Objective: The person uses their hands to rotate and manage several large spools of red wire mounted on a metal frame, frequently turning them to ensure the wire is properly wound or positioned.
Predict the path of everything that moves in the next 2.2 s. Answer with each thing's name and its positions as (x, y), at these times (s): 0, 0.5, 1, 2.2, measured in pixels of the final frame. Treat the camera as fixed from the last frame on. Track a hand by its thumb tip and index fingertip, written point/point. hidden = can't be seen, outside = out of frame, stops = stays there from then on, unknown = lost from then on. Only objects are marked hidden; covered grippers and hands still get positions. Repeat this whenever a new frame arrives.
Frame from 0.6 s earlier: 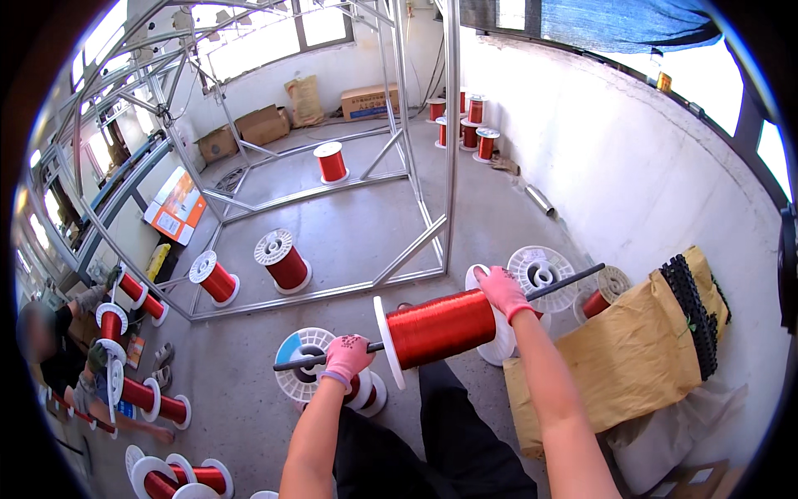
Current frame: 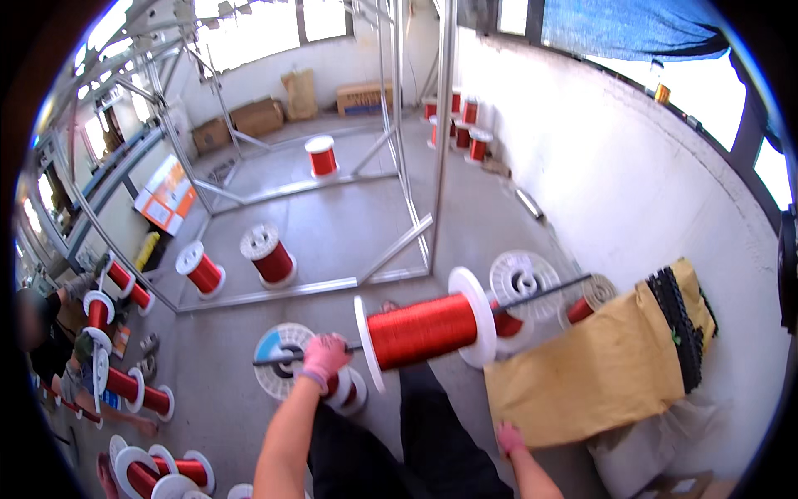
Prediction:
right hand: (501, 425)/(501, 419) (465, 259)/(483, 255) (479, 301)/(486, 293) (466, 275)/(477, 280)

